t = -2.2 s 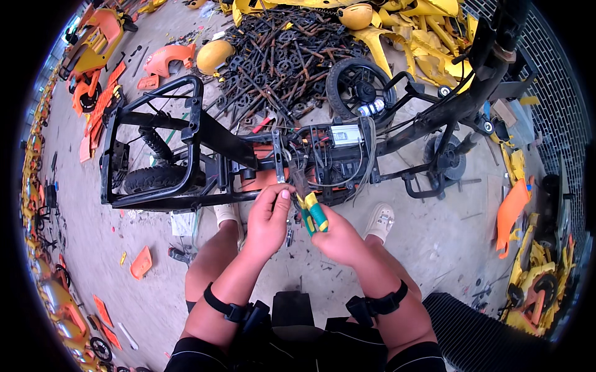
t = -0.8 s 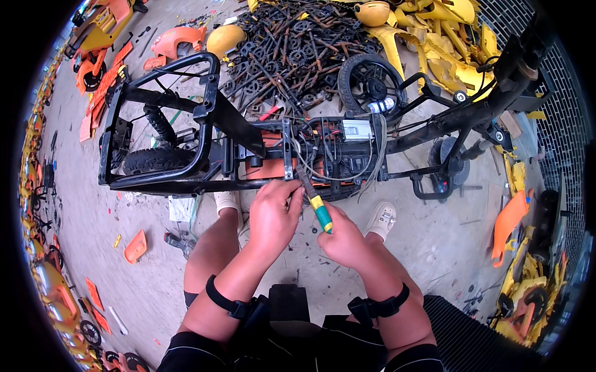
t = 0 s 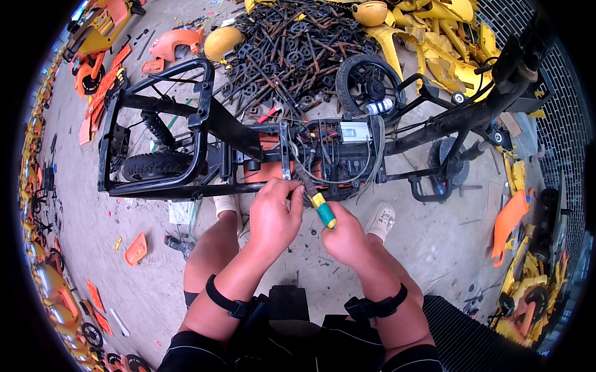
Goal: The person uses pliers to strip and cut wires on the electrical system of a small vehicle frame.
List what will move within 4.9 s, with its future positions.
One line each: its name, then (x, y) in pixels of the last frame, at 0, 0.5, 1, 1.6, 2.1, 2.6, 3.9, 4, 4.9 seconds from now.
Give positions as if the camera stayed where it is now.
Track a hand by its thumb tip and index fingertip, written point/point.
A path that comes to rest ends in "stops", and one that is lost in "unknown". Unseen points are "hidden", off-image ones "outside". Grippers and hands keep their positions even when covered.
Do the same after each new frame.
pliers with green and yellow handles: (317, 197) (322, 194) (323, 194) (386, 177) (318, 199) stops
thin black and red wire: (303, 184) (305, 185) (311, 184) (297, 184) (304, 182) (308, 182) (303, 172) stops
left hand: (301, 191)/(296, 189) (302, 191)/(298, 192) (306, 188)/(303, 188) (293, 191)/(291, 187) (301, 188)/(299, 181) (305, 187)/(302, 182) (301, 179)/(297, 175) stops
right hand: (328, 228)/(325, 207) (341, 214)/(339, 197) (337, 220)/(331, 205) (377, 199)/(374, 185) (325, 233)/(317, 209) (319, 236)/(314, 212) (319, 229)/(314, 207) stops

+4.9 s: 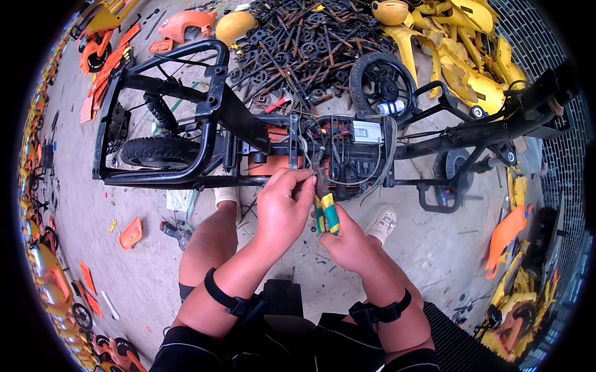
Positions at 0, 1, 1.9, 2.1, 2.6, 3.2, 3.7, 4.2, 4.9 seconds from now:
pliers with green and yellow handles: (324, 199) (324, 198) (329, 195) (391, 174) (335, 196) (322, 198) stops
right hand: (324, 234)/(318, 209) (323, 230)/(321, 207) (329, 216)/(339, 195) (369, 192)/(372, 182) (326, 221)/(324, 205) (312, 223)/(314, 208) (311, 223)/(317, 199) (312, 223)/(321, 197) (314, 221)/(325, 198)

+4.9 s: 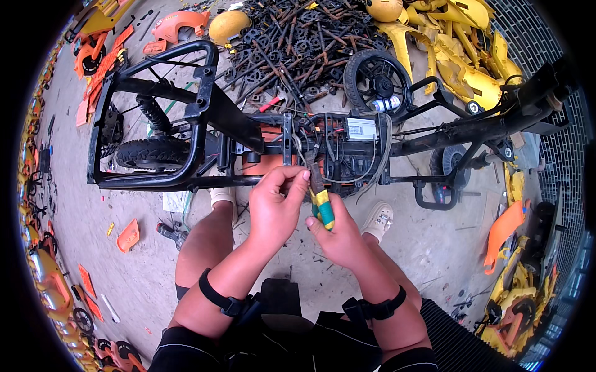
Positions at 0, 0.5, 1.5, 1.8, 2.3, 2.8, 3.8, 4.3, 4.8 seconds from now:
pliers with green and yellow handles: (319, 196) (324, 193) (326, 205) (325, 204) (325, 199) (330, 198) (333, 201) (326, 204) (324, 203)
thin black and red wire: (310, 169) (307, 172) (314, 185) (312, 181) stops
left hand: (305, 175)/(302, 175) (300, 176)/(297, 174) (307, 190)/(309, 183) (307, 187)/(306, 179) (304, 184)/(304, 179) (308, 185)/(306, 181) (300, 194)/(298, 185) (308, 194)/(305, 185) (306, 191)/(302, 184)
right hand: (308, 220)/(320, 197) (320, 209)/(335, 192) (317, 230)/(321, 207) (317, 229)/(323, 204) (321, 222)/(328, 198) (326, 221)/(332, 201) (324, 223)/(323, 208) (318, 231)/(325, 203) (321, 228)/(328, 203)

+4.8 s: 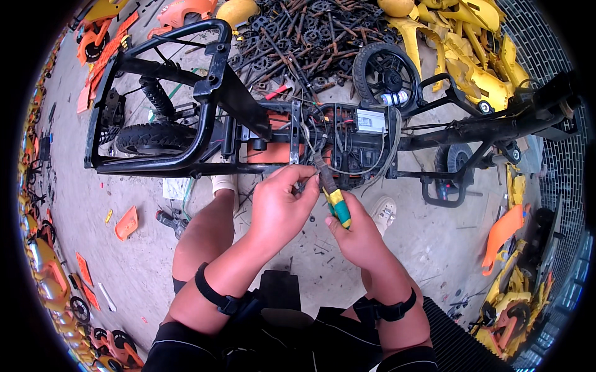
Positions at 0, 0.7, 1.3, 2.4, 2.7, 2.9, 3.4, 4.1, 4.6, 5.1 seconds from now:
pliers with green and yellow handles: (332, 194) (336, 191) (358, 189) (332, 196) (332, 196) (332, 195) (355, 184) (334, 198) stops
right hand: (329, 220)/(336, 195) (338, 215)/(343, 194) (356, 217)/(351, 190) (341, 224)/(336, 196) (338, 225)/(338, 194) (333, 222)/(336, 191) (351, 209)/(356, 183) (332, 226)/(328, 203) (331, 223)/(334, 195) (335, 222)/(339, 191)

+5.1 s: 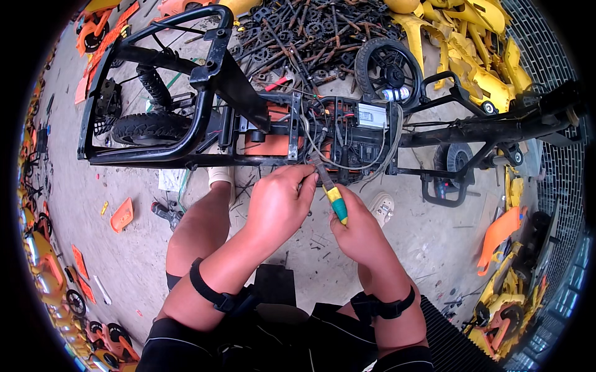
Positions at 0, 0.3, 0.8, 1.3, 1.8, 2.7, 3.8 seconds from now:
pliers with green and yellow handles: (332, 192) (333, 190) (336, 189) (339, 188) (346, 186) (366, 173) (371, 169)
thin black and red wire: (318, 168) (318, 168) (319, 167) (323, 168) (327, 167) (335, 166) (335, 157)
right hand: (334, 218)/(339, 186) (336, 216)/(339, 189) (333, 211)/(340, 186) (335, 210)/(342, 186) (340, 207)/(349, 184) (358, 194)/(367, 173) (364, 191)/(375, 170)

